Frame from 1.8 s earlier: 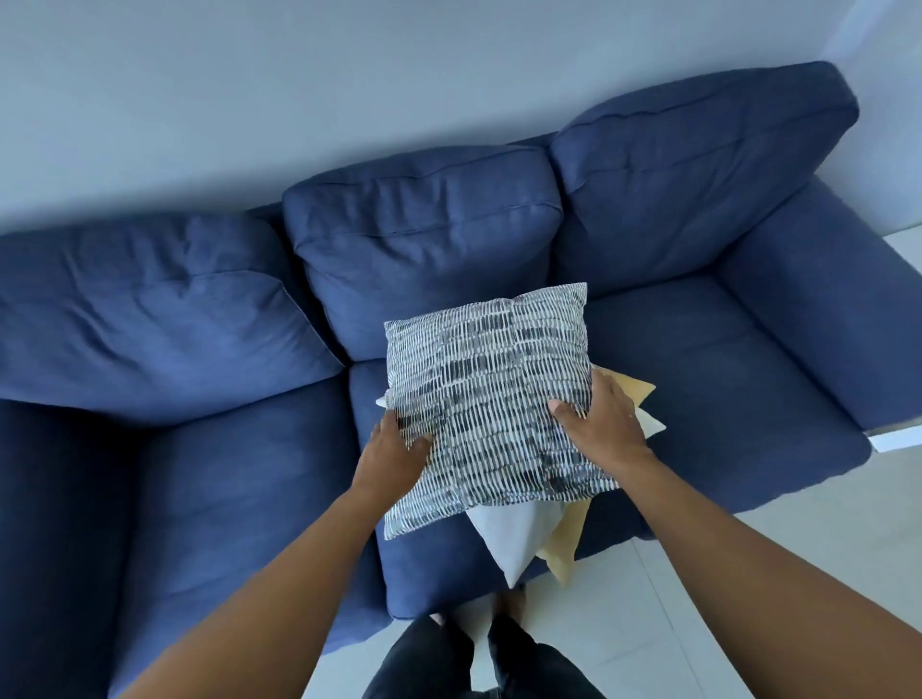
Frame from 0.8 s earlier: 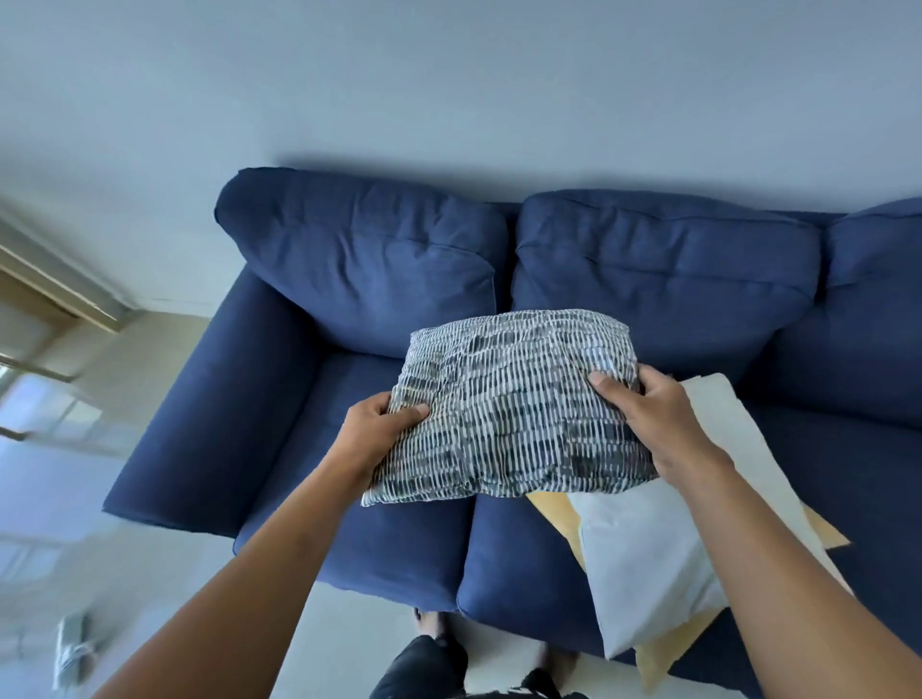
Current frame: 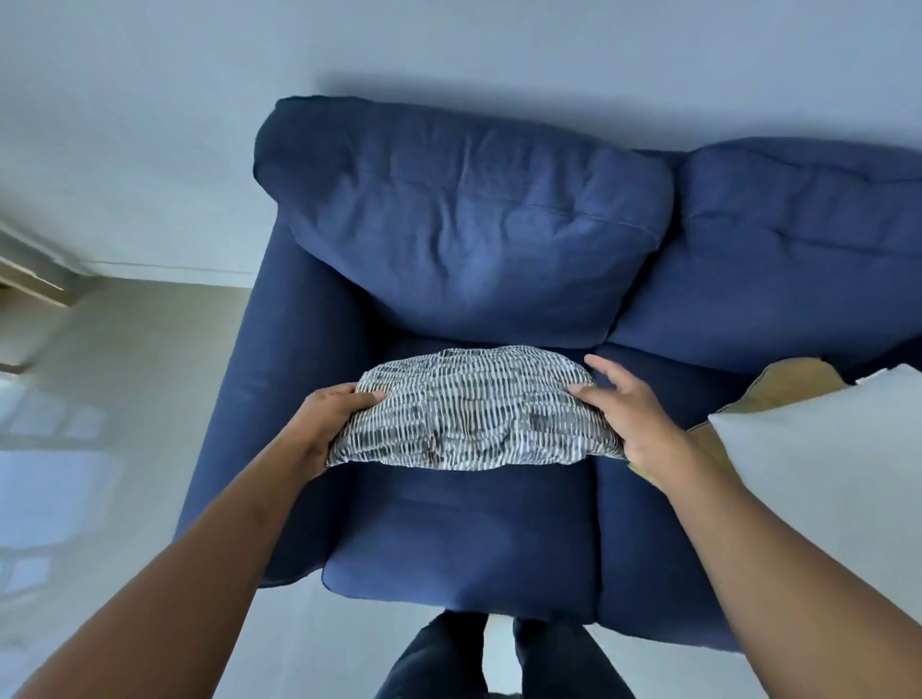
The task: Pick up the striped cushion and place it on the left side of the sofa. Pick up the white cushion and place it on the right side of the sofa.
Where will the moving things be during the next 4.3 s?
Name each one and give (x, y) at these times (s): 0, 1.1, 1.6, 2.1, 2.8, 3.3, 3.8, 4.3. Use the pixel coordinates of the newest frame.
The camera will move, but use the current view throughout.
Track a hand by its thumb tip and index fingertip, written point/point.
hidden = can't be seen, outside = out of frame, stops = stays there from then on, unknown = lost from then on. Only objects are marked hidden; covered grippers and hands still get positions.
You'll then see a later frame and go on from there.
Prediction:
black and white striped cushion: (475, 409) (472, 320) (460, 323) stops
white cushion: (850, 483) (850, 483) (850, 483) (850, 483) (850, 483) (850, 483) (854, 507) (875, 512)
left hand: (384, 401)/(388, 400) (425, 290)/(416, 290) (481, 367)/(461, 345) (592, 430)/(575, 387) (772, 552)/(759, 482) (864, 565)/(834, 495) (836, 450)/(801, 408) (902, 451)/(862, 452)
right hand: (566, 387)/(580, 360) (553, 283)/(549, 293) (582, 356)/(583, 372) (684, 449)/(720, 423) outside outside outside outside

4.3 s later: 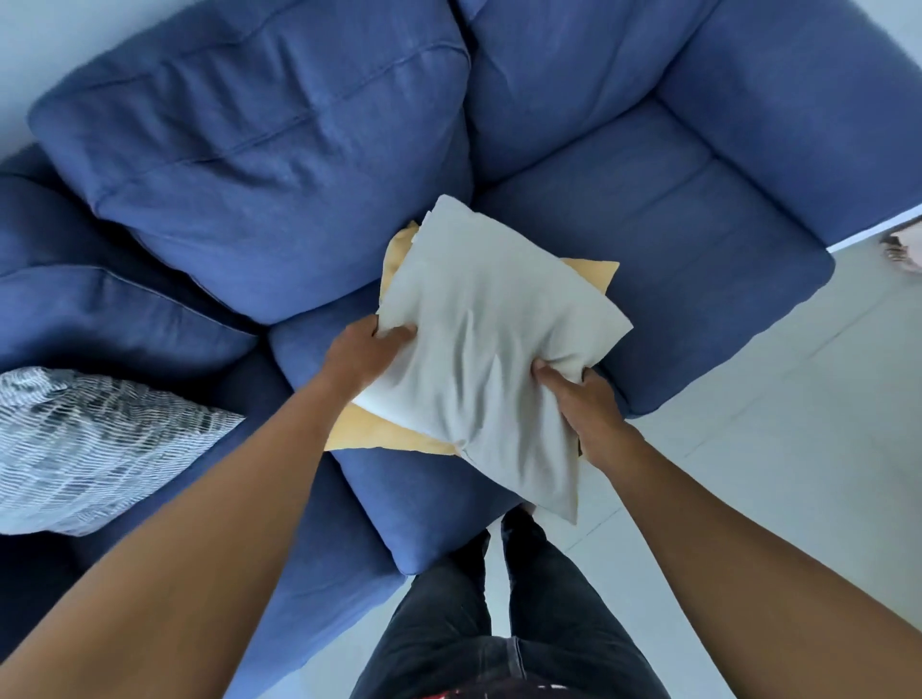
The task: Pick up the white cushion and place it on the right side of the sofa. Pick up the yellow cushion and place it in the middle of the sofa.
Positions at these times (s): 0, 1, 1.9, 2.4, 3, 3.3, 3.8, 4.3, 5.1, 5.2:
white cushion: (490, 349) (814, 239) (706, 66) (633, 96) (610, 99) stops
left hand: (411, 320)/(401, 336) (764, 258)/(835, 279) (722, 37)/(692, 33) (641, 41)/(618, 61) (606, 32)/(592, 60) (605, 32)/(593, 67) (673, 62)/(630, 74) (642, 238)/(583, 251) (522, 464)/(474, 476) (512, 457)/(466, 474)
right hand: (534, 356)/(552, 366) outside outside outside (704, 3)/(702, 19) (721, 0)/(717, 14) (743, 18)/(729, 32) (722, 116)/(692, 98) (568, 334)/(549, 290) (549, 327)/(537, 286)

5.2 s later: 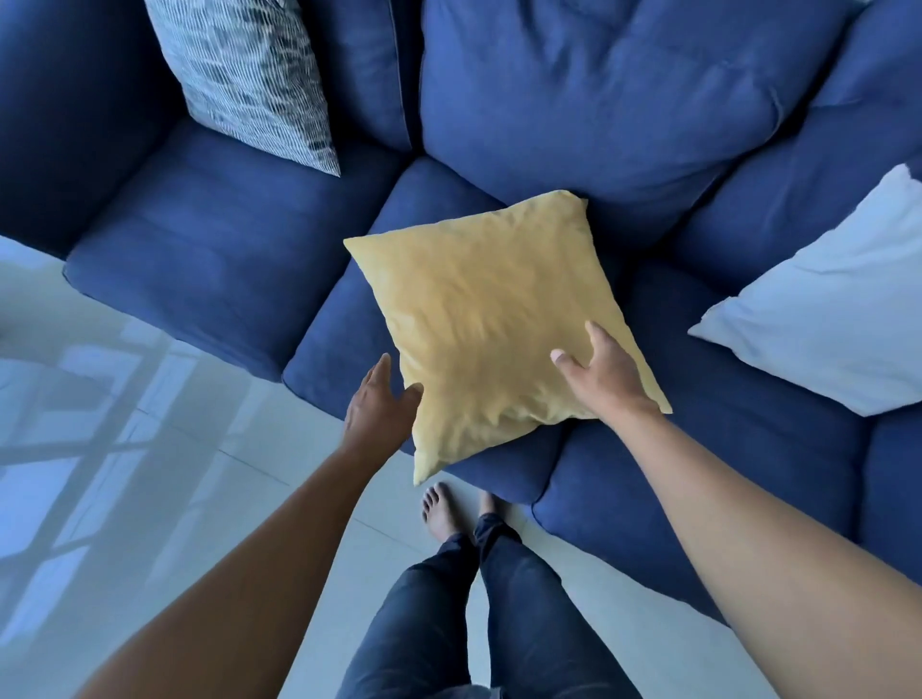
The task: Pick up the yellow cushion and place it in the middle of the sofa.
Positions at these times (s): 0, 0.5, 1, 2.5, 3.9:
yellow cushion: (493, 324) (492, 316) (482, 320) (503, 280) (527, 185)
left hand: (416, 380)/(380, 353) (432, 368)/(428, 380) (383, 289)/(376, 274) (412, 218)/(413, 225) (426, 154)/(436, 139)
right hand: (557, 349)/(592, 324) (587, 307)/(597, 334) (562, 311)/(559, 323) (615, 321)/(617, 311) (606, 230)/(609, 213)

